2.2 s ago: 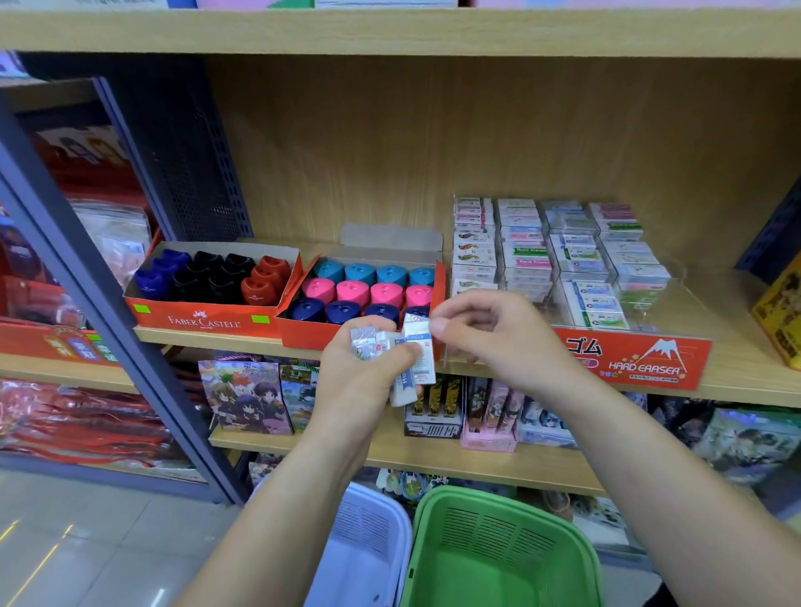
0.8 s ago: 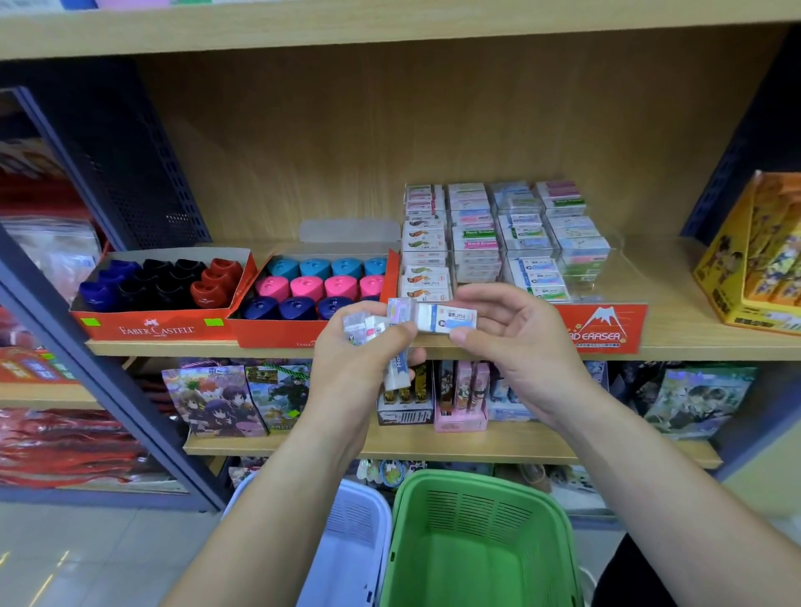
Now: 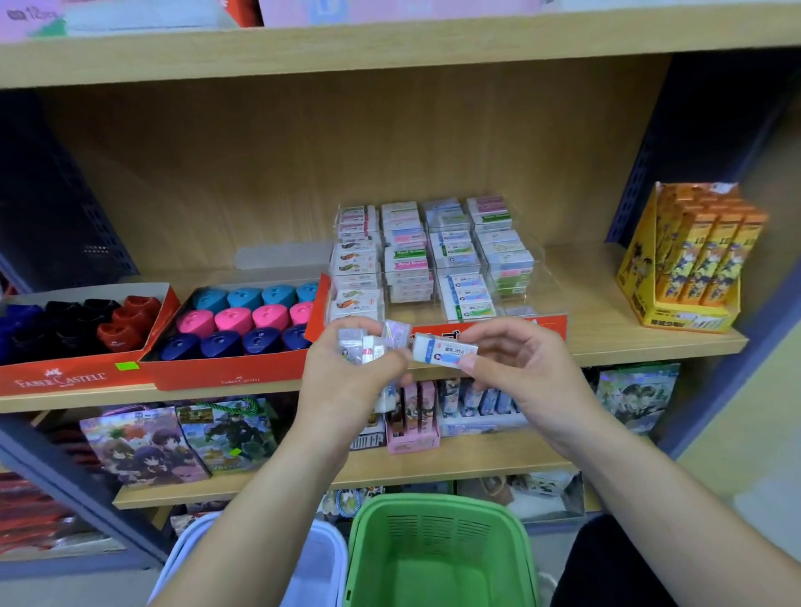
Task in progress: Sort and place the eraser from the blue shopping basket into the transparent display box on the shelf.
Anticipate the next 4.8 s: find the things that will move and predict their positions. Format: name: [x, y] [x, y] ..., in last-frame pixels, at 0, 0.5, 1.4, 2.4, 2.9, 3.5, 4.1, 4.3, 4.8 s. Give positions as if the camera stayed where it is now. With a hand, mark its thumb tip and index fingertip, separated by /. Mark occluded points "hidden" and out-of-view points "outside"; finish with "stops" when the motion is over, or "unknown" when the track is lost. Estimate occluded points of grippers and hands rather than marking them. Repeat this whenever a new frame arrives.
white eraser with blue band: [444, 352] [531, 284] [522, 308] stops
translucent lilac eraser: [397, 335] [403, 276] [429, 271] [522, 265] [507, 285] [508, 289] stops
blue and white sleeved eraser: hidden hidden hidden hidden hidden [419, 312] [410, 335] [421, 321] [404, 235]
white eraser with pink band: hidden hidden hidden hidden hidden hidden [384, 313] [361, 316] [324, 298]
clear wrapped eraser: hidden hidden hidden hidden hidden hidden [359, 306] [332, 297] [297, 280]
bunch of small wrapped erasers: [368, 352] [375, 285] [398, 274] [395, 285] [381, 277] [389, 286] [366, 311] [341, 303] [305, 286]
left hand: [409, 355]/[385, 335] [414, 297]/[394, 266] [431, 297]/[418, 264] [442, 282]/[415, 264] [423, 273]/[398, 259] [421, 272]/[414, 272] [398, 299]/[389, 287] [378, 289]/[364, 276] [326, 270]/[326, 267]
right hand: [459, 362]/[462, 342] [549, 270]/[546, 265] [516, 257]/[506, 257] [536, 259]/[534, 248] [513, 275]/[520, 279] [420, 302]/[419, 275] [399, 329]/[423, 313] [432, 301]/[444, 300] [413, 224]/[416, 221]

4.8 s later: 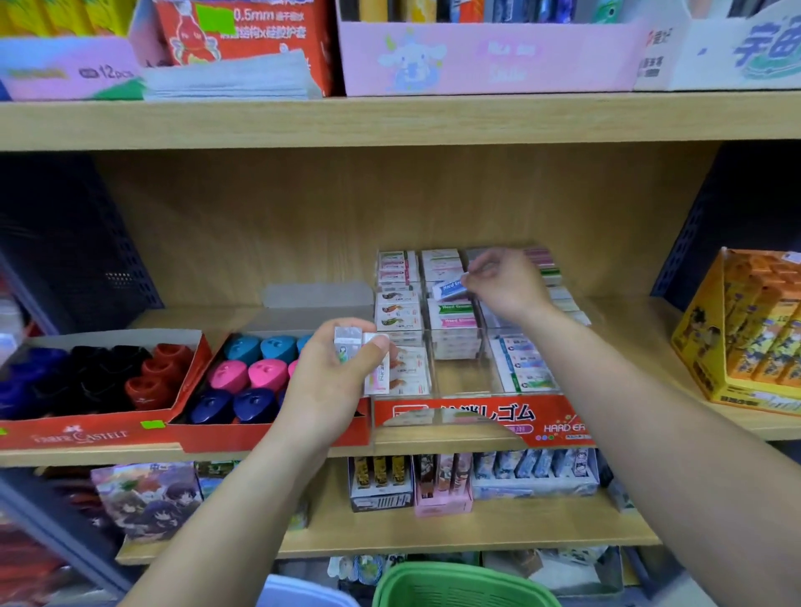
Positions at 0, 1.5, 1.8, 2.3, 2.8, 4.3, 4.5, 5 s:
white eraser with pink band: [377, 364] [486, 338] [512, 318] [589, 327] [569, 351] hidden hidden hidden
clear wrapped eraser: [348, 343] [345, 362] [351, 367] [422, 352] [453, 349] [591, 359] [589, 364] [578, 366]
bunch of small wrapped erasers: [357, 350] [347, 371] [350, 375] [420, 356] [453, 351] [446, 376] [474, 361] [497, 352]
left hand: [380, 334]/[379, 330] [367, 344]/[372, 362] [367, 359]/[369, 343] [437, 354]/[428, 328] [465, 358]/[455, 330] [450, 380]/[446, 353] [472, 364]/[468, 345] [490, 359]/[489, 338]
right hand: [462, 277]/[467, 275] [493, 351]/[491, 326] [522, 324]/[517, 304] [598, 319]/[598, 313] [569, 337]/[582, 333] [591, 341]/[593, 335] [592, 353]/[597, 354] [580, 362]/[582, 379]

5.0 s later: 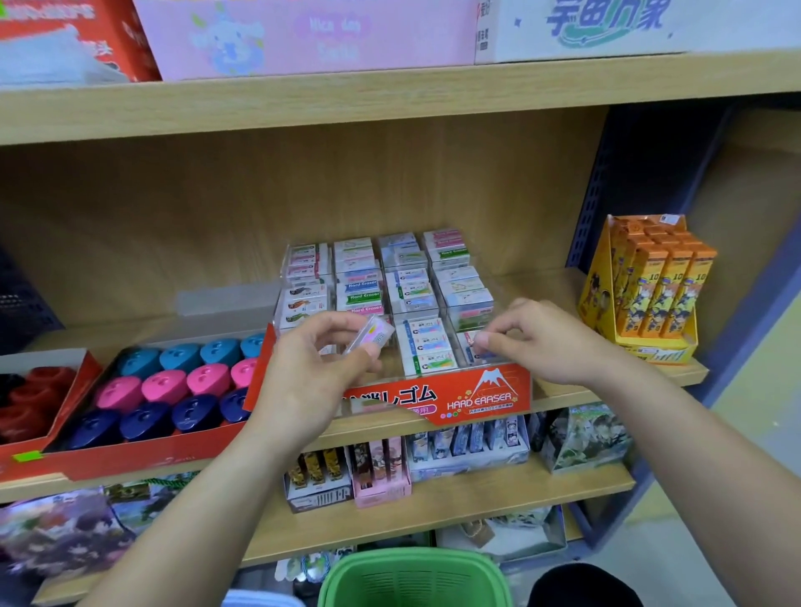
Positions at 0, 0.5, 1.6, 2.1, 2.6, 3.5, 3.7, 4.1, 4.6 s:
bunch of small wrapped erasers: [370, 337] [390, 347] [392, 346] [420, 339] [490, 328] [450, 374] hidden hidden hidden
left hand: [376, 344]/[374, 324] [390, 353]/[394, 334] [393, 352]/[393, 333] [408, 350]/[406, 328] [425, 349]/[427, 333] outside outside outside outside
right hand: [475, 338]/[482, 354] [487, 366]/[471, 360] [498, 337]/[478, 345] [494, 323]/[469, 317] [493, 317]/[492, 316] [272, 533]/[274, 527] outside outside outside

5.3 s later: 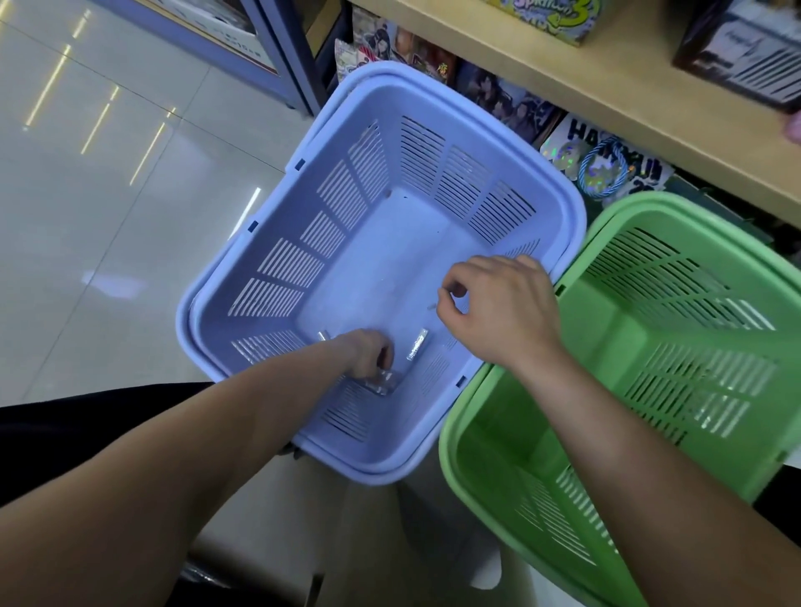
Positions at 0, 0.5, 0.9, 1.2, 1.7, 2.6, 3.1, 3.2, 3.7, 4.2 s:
white eraser with food picture: hidden hidden hidden hidden hidden hidden hidden hidden [449, 267] [760, 334]
white eraser with pale print: hidden hidden hidden hidden hidden [321, 345] [310, 344] [307, 340] [429, 208] [760, 243]
white and pale blue eraser: hidden hidden hidden hidden hidden hidden hidden hidden [352, 217] [650, 239]
bunch of translucent wrapped erasers: [382, 377] [378, 379] [385, 340] [417, 332] [420, 333] [179, 291] [197, 273] [199, 272] [284, 167] [707, 153]
left hand: [391, 378]/[384, 367] [359, 383]/[377, 379] [381, 347]/[382, 336] [411, 339]/[411, 331] [415, 361]/[416, 339] [202, 305]/[206, 277] [222, 300]/[213, 266] [228, 299]/[219, 265] [364, 220]/[368, 171] [713, 218]/[686, 186]
right hand: [446, 287]/[455, 295] [448, 286]/[455, 297] [449, 285]/[454, 294] [448, 283]/[456, 293] [450, 284]/[456, 293] [330, 345]/[333, 315] [316, 356]/[310, 349] [310, 353]/[306, 347] [436, 222]/[421, 194] [780, 268]/[730, 220]

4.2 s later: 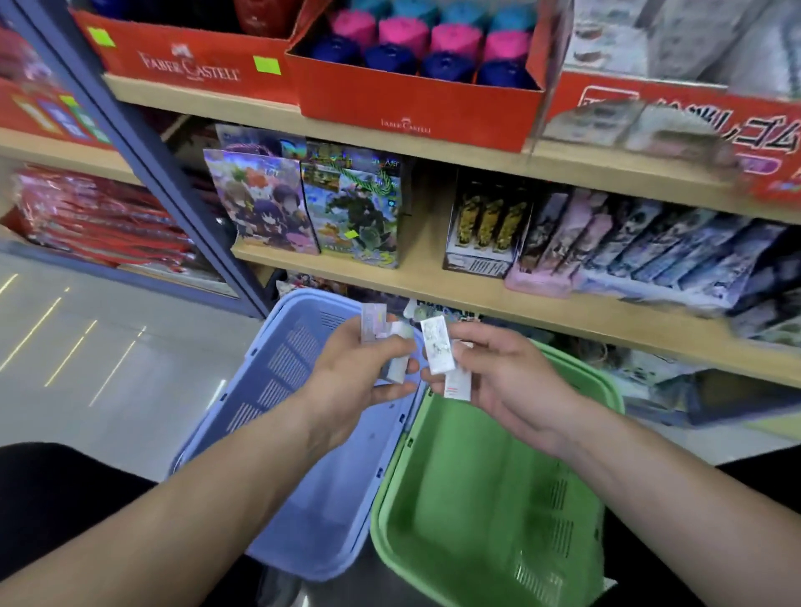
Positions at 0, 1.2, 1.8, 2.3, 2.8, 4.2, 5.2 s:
white eraser with food picture: [458, 379] [455, 337] [453, 327] [450, 309] [605, 212] [622, 3] [622, 3]
white eraser with pale print: [437, 344] [400, 326] [410, 331] [402, 317] [450, 245] [628, 84] outside
white and pale blue eraser: [399, 352] [374, 327] [383, 327] [375, 308] [414, 234] [511, 75] [653, 103]
bunch of translucent wrapped erasers: [376, 325] [385, 304] [395, 307] [387, 291] [435, 208] [542, 43] [689, 37]
left hand: [413, 339]/[407, 330] [425, 315]/[413, 303] [436, 315]/[423, 307] [426, 311]/[413, 296] [491, 246]/[468, 213] [636, 57]/[585, 43] [695, 134]/[734, 64]
right hand: [448, 351]/[430, 338] [453, 323]/[442, 320] [454, 335]/[440, 311] [461, 319]/[457, 294] [615, 230]/[633, 200] [650, 79]/[649, 74] outside

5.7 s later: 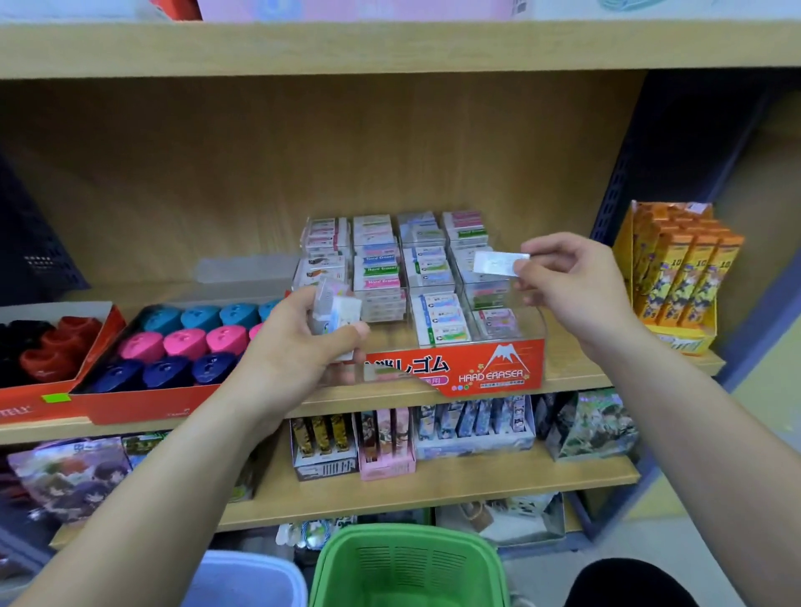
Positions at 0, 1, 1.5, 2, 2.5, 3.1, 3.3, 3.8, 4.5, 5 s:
white eraser with pale print: [501, 263] [470, 250] [470, 250] [470, 250] [470, 250] hidden hidden hidden hidden hidden
white and pale blue eraser: [343, 320] [328, 295] [372, 315] [397, 322] [431, 321] [481, 246] [476, 254] stops
clear eraser with green label: hidden hidden hidden hidden hidden [362, 315] [366, 308] [370, 310] [388, 310] [528, 272]
bunch of translucent wrapped erasers: [330, 305] [316, 287] [359, 302] [361, 318] [366, 321] [362, 303] [366, 299] [366, 302] [354, 308] [348, 315]
left hand: [367, 322]/[362, 301] [349, 299]/[342, 280] [396, 325]/[387, 301] [392, 341]/[399, 311] [400, 332]/[398, 321] [376, 315]/[379, 291] [380, 314]/[383, 292] [380, 318]/[381, 300] [383, 324]/[383, 305] [357, 325]/[367, 319]
right hand: [518, 262]/[521, 248] [483, 234]/[487, 233] [451, 258]/[442, 258] [424, 310]/[412, 295] [438, 322]/[429, 300] [478, 243]/[482, 238] [478, 250]/[481, 247] [482, 240]/[482, 240] [404, 296]/[397, 305] [528, 265]/[529, 264]

